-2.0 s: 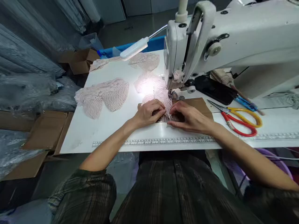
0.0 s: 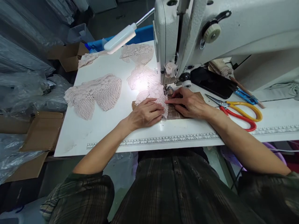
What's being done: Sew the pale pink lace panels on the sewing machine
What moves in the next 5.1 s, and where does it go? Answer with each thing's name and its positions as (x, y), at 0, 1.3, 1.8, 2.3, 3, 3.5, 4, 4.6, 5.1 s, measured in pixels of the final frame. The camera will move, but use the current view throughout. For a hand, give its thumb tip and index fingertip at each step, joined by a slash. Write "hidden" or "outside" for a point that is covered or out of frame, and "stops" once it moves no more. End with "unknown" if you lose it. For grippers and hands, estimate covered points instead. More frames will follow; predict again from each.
pale pink lace panel: (156, 98) (152, 94) (152, 93) (152, 94) (153, 93) (151, 92) (150, 89) stops
left hand: (161, 115)/(164, 115) (162, 108)/(165, 108) (162, 109)/(165, 107) (163, 109)/(163, 111) (164, 110)/(164, 110) (163, 112)/(163, 112) (162, 111)/(163, 108) (161, 108)/(163, 104) (161, 107)/(164, 102)
right hand: (175, 105)/(165, 104) (179, 97)/(173, 94) (175, 105)/(165, 101) (175, 105)/(165, 102) (174, 106)/(165, 104) (174, 108)/(164, 106) (173, 106)/(164, 102) (171, 105)/(164, 99) (170, 106)/(164, 101)

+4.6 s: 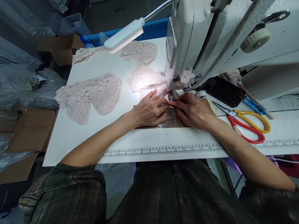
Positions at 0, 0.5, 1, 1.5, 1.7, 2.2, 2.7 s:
left hand: (165, 114)/(167, 110) (166, 113)/(169, 108) (165, 114)/(168, 108) (165, 113)/(169, 107) (165, 112)/(168, 106) (166, 113)/(169, 103) (166, 111)/(169, 101)
right hand: (176, 111)/(168, 103) (176, 113)/(168, 106) (183, 105)/(176, 100) (175, 112)/(169, 105) (175, 111)/(170, 105) (178, 110)/(172, 104) (181, 100)/(182, 103)

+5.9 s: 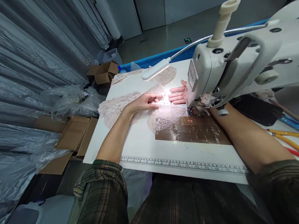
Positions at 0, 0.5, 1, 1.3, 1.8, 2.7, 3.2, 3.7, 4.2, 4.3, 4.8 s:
pale pink lace panel: (166, 118) (168, 120) (170, 121) (171, 123) (170, 123) (170, 121) (176, 95) stops
pale pink lace panel: (156, 93) (156, 95) (156, 95) (156, 95) (156, 95) (156, 95) (166, 85) (166, 80) (173, 72) (173, 72) (175, 72)
red and yellow scissors: (286, 142) (286, 142) (274, 140) (278, 142) (214, 137) (214, 139) (244, 142) (285, 145) stops
left hand: (159, 109)/(163, 101) (182, 112)/(179, 109) (187, 113)/(184, 113) (186, 114)/(184, 111) (181, 114)/(181, 107) (180, 108)/(179, 104) (167, 98)/(174, 93) (172, 84)/(167, 83) (178, 79)/(177, 72) (179, 79)/(176, 71) (171, 88)/(169, 86)

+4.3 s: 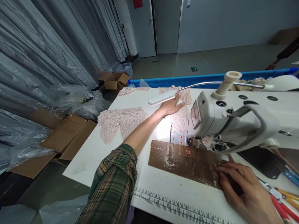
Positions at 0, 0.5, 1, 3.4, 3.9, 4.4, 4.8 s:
pale pink lace panel: (121, 121) (121, 121) (121, 124) (198, 174) (171, 171) (171, 166) (171, 162)
left hand: (182, 105)/(181, 97) (174, 113)/(172, 110) (137, 122)/(136, 127) (180, 171)/(182, 161) (178, 163)/(175, 142) (173, 160)/(169, 139) (172, 156)/(168, 138)
right hand: (222, 179)/(218, 172) (223, 183)/(219, 172) (223, 182)/(218, 172) (214, 168)/(215, 163) (185, 163)/(182, 153) (191, 168)/(184, 155) (194, 161)/(184, 149)

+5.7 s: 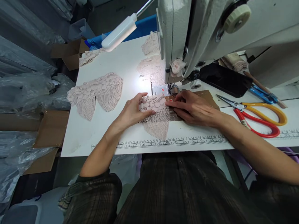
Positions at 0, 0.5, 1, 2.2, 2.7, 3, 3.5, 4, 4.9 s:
pale pink lace panel: (156, 116) (155, 117) (156, 117) (161, 115) (161, 114) (161, 114) (162, 114) (163, 111) (160, 103)
left hand: (156, 113)/(148, 95) (152, 105)/(146, 94) (149, 104)/(145, 94) (167, 108)/(168, 97) (166, 106)/(169, 96) (166, 106)/(169, 95) (168, 106)/(168, 98) (166, 108)/(169, 101) (163, 89)/(163, 83)
right hand: (175, 111)/(165, 106) (176, 115)/(165, 113) (176, 114)/(165, 112) (177, 110)/(169, 108) (177, 110)/(169, 106) (177, 109)/(169, 107) (178, 109)/(170, 105) (177, 108)/(170, 103) (175, 106)/(168, 100)

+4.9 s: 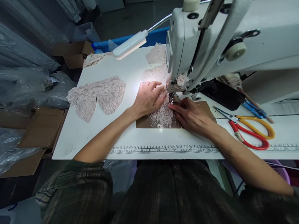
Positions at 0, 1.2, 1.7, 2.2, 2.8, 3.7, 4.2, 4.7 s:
pale pink lace panel: (161, 110) (159, 107) (159, 103) (160, 104) (159, 104) (157, 100) (157, 97) (157, 96)
left hand: (165, 97)/(164, 91) (167, 121)/(164, 118) (165, 119)/(166, 118) (166, 121)/(167, 122) (167, 123)/(168, 123) (166, 116)/(167, 117) (168, 114)/(168, 115) (168, 115)/(168, 116)
right hand: (175, 114)/(169, 108) (171, 123)/(172, 123) (175, 125)/(167, 122) (178, 123)/(169, 121) (180, 115)/(170, 111) (176, 113)/(170, 107) (185, 106)/(180, 101) (179, 113)/(170, 109)

